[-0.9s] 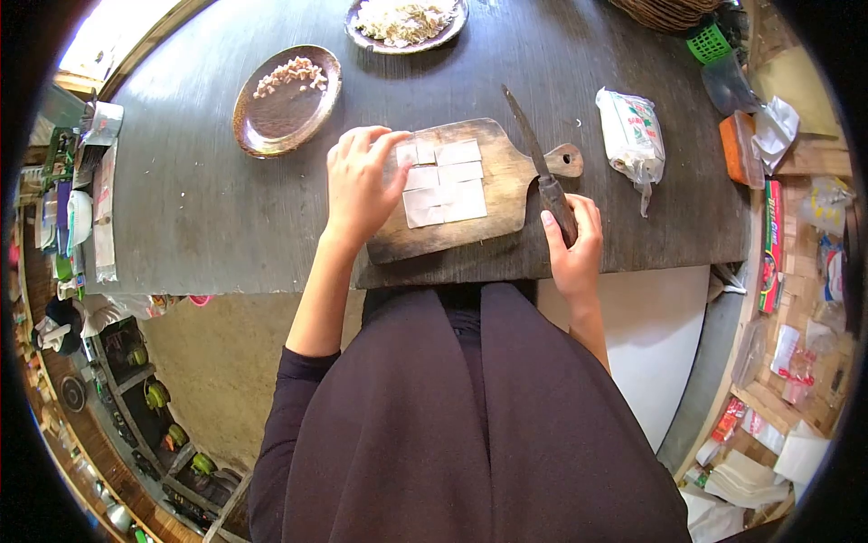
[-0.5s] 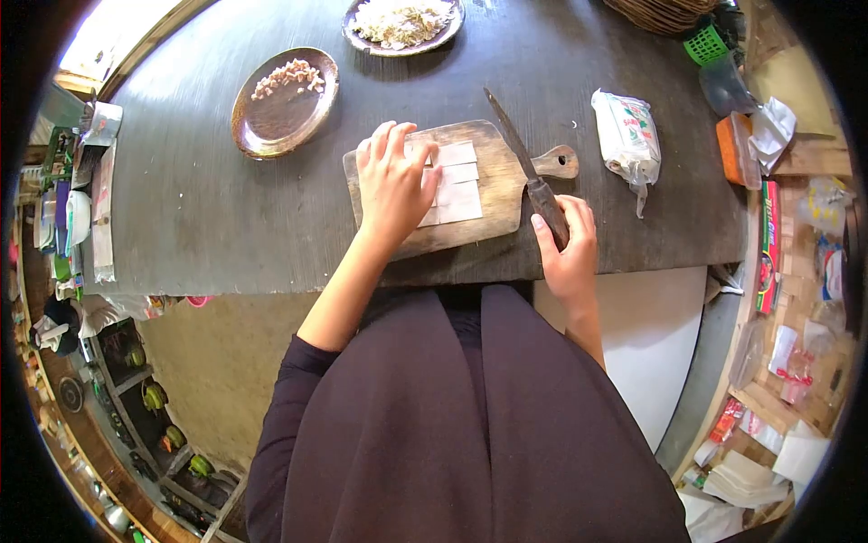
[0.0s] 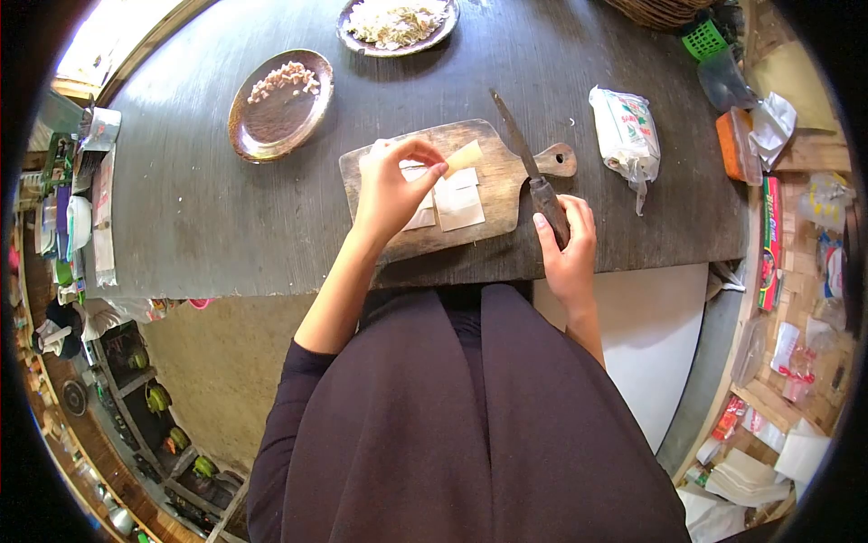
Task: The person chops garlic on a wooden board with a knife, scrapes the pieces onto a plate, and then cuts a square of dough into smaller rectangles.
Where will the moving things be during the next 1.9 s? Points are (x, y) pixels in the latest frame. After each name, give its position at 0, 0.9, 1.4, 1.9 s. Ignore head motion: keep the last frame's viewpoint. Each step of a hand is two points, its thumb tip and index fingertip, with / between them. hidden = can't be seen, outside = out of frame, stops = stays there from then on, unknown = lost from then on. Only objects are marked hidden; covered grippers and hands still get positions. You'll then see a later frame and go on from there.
small dough rectangle: (462, 157) hidden hidden (412, 152)
small dough rectangle: (460, 178) (460, 178) (462, 180) (464, 203)
left hand: (440, 170)/(436, 163) (455, 194)/(453, 167) (452, 191)/(449, 173) (453, 203)/(449, 196)

